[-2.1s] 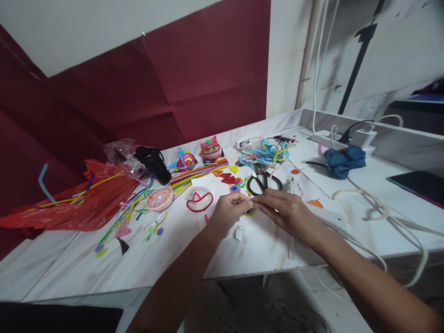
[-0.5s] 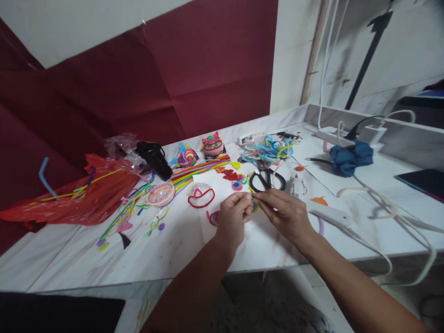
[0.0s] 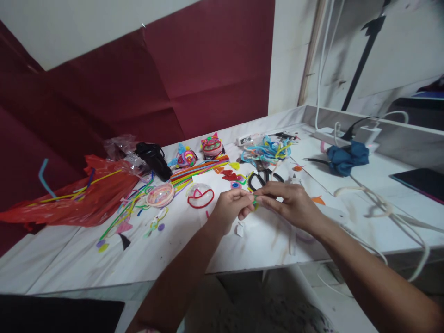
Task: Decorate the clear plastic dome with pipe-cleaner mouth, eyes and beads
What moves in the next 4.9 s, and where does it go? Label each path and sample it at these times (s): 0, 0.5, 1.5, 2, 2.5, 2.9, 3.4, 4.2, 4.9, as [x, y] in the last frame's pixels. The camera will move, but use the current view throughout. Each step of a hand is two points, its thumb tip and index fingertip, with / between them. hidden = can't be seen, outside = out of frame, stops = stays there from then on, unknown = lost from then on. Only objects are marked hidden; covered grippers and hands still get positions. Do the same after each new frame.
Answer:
small green pipe-cleaner piece: [255, 201] [251, 194] [275, 187] [292, 188] [285, 197] [262, 206] [238, 216] stops
left hand: [257, 197]/[252, 201] [254, 191]/[249, 201] [277, 183]/[274, 195] [291, 188]/[288, 192] [281, 199]/[279, 199] [260, 204]/[257, 208] [238, 215]/[236, 218] [234, 213]/[233, 220] [237, 212]/[236, 221]
right hand: [257, 198]/[254, 200] [260, 200]/[249, 197] [280, 191]/[273, 190] [295, 187]/[290, 189] [289, 195]/[286, 201] [262, 200]/[265, 209] [236, 214]/[242, 220] [233, 219]/[239, 220] [237, 219]/[239, 215]

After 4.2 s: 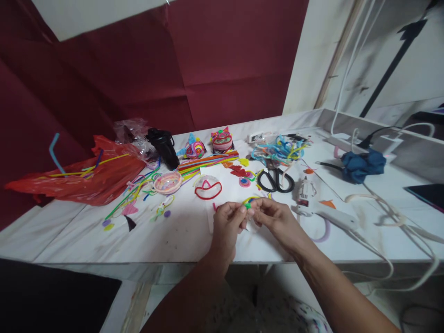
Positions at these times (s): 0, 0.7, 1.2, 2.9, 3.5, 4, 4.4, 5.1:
small green pipe-cleaner piece: [248, 206] [250, 209] [253, 217] [265, 226] [253, 221] [248, 237] [252, 234] [255, 220]
left hand: [247, 205]/[243, 212] [250, 205]/[247, 213] [249, 214]/[248, 221] [264, 226]/[259, 228] [255, 220]/[250, 224] [248, 235]/[247, 240] [250, 235]/[252, 242] [253, 218]/[259, 229]

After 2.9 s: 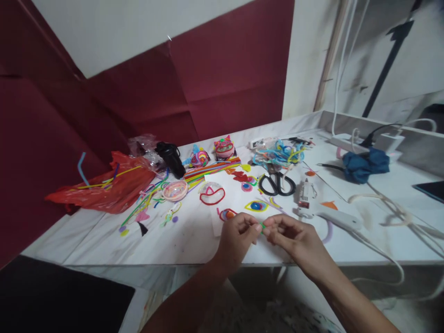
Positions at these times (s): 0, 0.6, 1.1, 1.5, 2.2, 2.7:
small green pipe-cleaner piece: [262, 227] [250, 223] [247, 238] [251, 235] [252, 221] [245, 199]
left hand: [261, 226]/[257, 229] [251, 221]/[248, 225] [247, 235]/[246, 240] [249, 236]/[251, 243] [250, 219]/[256, 229] [246, 197]/[242, 200]

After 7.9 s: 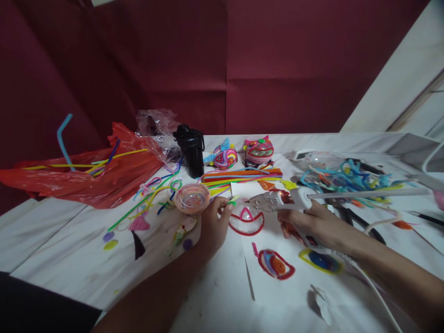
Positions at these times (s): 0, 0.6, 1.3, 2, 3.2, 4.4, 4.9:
small green pipe-cleaner piece: [232, 203] [233, 204] [233, 204] [233, 203] [242, 200] [245, 202] [245, 203]
white hot glue gun: [288, 201] [288, 201] [287, 201] [291, 200] [326, 205] [334, 214] [334, 214]
left hand: [230, 205]/[230, 209] [230, 205]/[230, 209] [230, 206]/[231, 209] [231, 205]/[231, 208] [239, 199]/[240, 199] [237, 199]/[243, 202] [239, 202]/[248, 205]
right hand: [280, 214]/[286, 232] [280, 217]/[289, 233] [279, 214]/[289, 232] [283, 216]/[283, 228] [314, 217]/[308, 233] [322, 224]/[319, 242] [321, 227]/[316, 240]

